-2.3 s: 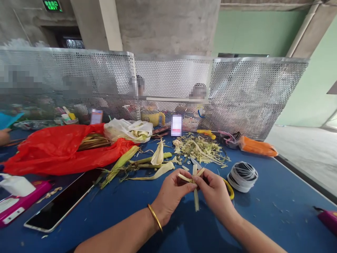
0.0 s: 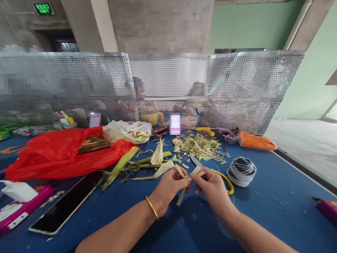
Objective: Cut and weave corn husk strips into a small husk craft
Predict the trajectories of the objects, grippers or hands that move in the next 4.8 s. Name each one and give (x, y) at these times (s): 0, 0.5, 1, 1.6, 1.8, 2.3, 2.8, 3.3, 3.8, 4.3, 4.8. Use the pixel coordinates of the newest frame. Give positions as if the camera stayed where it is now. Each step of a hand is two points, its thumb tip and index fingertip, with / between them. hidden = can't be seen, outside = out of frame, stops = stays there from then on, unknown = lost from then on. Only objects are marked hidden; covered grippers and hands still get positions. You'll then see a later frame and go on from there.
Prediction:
left hand: (192, 182)/(188, 178) (194, 184)/(185, 179) (192, 180)/(188, 179) (189, 178)/(185, 177) (190, 181)/(186, 181) (193, 188)/(191, 186) (188, 183)/(186, 183) (190, 186)/(190, 184) stops
right hand: (189, 172)/(195, 181) (189, 176)/(194, 181) (189, 174)/(195, 180) (192, 177)/(185, 171) (190, 179)/(186, 184) (190, 184)/(194, 191) (192, 180)/(187, 182) (190, 181)/(193, 187) (192, 178)/(185, 174) (192, 177)/(191, 183) (193, 176)/(193, 183)

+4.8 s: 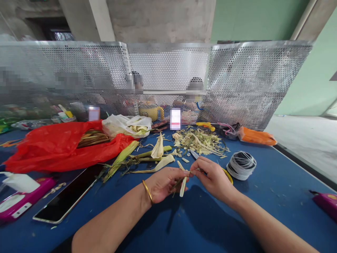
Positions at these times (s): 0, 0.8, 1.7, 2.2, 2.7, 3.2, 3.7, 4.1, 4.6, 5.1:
woven corn husk craft: (185, 177) (185, 177) (187, 174) (178, 165) (178, 167) (177, 168) (177, 170) (176, 170) (176, 171) (178, 173)
scissors with red and yellow handles: (225, 172) (225, 172) (225, 172) (208, 172) (199, 173) (192, 174) stops
spool of gray-white string: (242, 165) (242, 165) (242, 165) (242, 165) (242, 165) (234, 172) (247, 162) (246, 162) (241, 170) (241, 170)
left hand: (192, 173)/(190, 177) (191, 174)/(189, 178) (189, 175)/(190, 180) (181, 163)/(181, 168) (182, 164)/(181, 169) (182, 166)/(180, 171) (182, 166)/(179, 171) (182, 166)/(179, 171) (182, 168)/(179, 173) (184, 170)/(183, 173)
right hand: (193, 169)/(193, 176) (193, 169)/(192, 177) (192, 174)/(194, 177) (217, 183)/(218, 181) (202, 183)/(206, 184) (231, 166)/(227, 166) (222, 164)/(221, 168) (220, 166)/(221, 167) (236, 185)/(236, 190) unknown

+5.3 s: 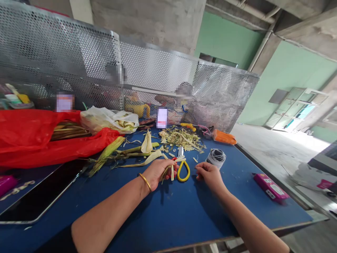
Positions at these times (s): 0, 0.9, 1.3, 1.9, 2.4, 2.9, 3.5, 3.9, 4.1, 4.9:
woven corn husk craft: (171, 167) (167, 164) (164, 160) (159, 155) (155, 149) (156, 149) (157, 153) (159, 154) (160, 155) (167, 156)
scissors with red and yellow handles: (181, 165) (181, 165) (181, 165) (181, 165) (181, 165) (179, 162) (211, 191) (202, 181) (201, 175) (214, 157)
spool of gray-white string: (216, 159) (207, 161) (210, 160) (221, 159) stops
right hand: (194, 166)/(196, 170) (200, 157)/(209, 154) (211, 161)/(206, 148) (223, 157)/(217, 148) (218, 155)/(216, 145) (181, 173)/(181, 164) (214, 180)/(211, 201) (202, 165)/(195, 180) (191, 166)/(193, 179) (180, 164)/(177, 166)

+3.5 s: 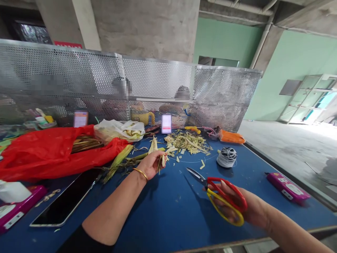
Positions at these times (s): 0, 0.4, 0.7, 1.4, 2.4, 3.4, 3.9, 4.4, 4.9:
woven corn husk craft: (163, 157) (164, 158) (165, 159) (172, 160) (174, 165) (177, 162) (180, 169) (182, 171) (183, 175)
scissors with red and yellow handles: (215, 191) (206, 182) (204, 176) (214, 158) stops
left hand: (166, 153)/(166, 154) (168, 155)/(167, 155) (169, 156)/(167, 156) (175, 158)/(175, 161) (178, 160)/(177, 164) (182, 160)/(180, 162) (186, 167)/(185, 170) (188, 168)/(185, 169) (186, 175)/(186, 176)
right hand: (218, 180)/(218, 202) (207, 167)/(201, 182) (196, 168)/(200, 181) (185, 167)/(183, 169) (188, 160)/(190, 165) (180, 169)/(184, 174) (187, 167)/(184, 168) stops

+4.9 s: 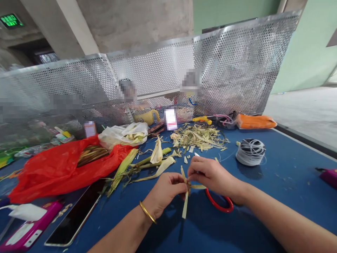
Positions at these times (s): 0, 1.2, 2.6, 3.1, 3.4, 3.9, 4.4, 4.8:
woven corn husk craft: (187, 188) (187, 180) (189, 186) (185, 176) (181, 172) (190, 186) (184, 175) (183, 177)
left hand: (191, 188)/(191, 189) (190, 182)/(189, 184) (192, 187)/(189, 186) (187, 175)/(184, 174) (181, 170)/(180, 170) (191, 186)/(189, 187) (184, 172)/(183, 173) (184, 178)/(184, 178)

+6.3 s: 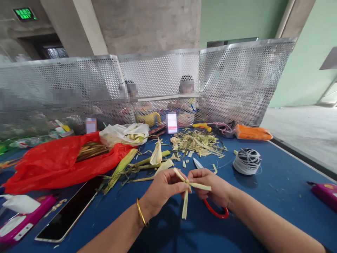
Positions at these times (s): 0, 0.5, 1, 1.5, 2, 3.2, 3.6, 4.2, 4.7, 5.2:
woven corn husk craft: (187, 184) (180, 175) (186, 185) (180, 176) (186, 185) (186, 185) (182, 178) (182, 181) (179, 174) (182, 179)
left hand: (191, 187)/(188, 184) (181, 174)/(180, 174) (190, 186)/(187, 184) (181, 174)/(179, 175) (189, 185)/(186, 183) (189, 185)/(186, 182) (185, 175)/(183, 177) (186, 176)/(184, 180) (182, 171)/(181, 173) (185, 175)/(182, 177)
right hand: (188, 182)/(192, 185) (183, 182)/(190, 187) (187, 184)/(191, 186) (184, 182)/(189, 187) (186, 182)/(190, 185) (189, 179)/(192, 182) (194, 163)/(191, 165) (188, 177)/(188, 183) (193, 166)/(192, 163) (184, 177)/(185, 179)

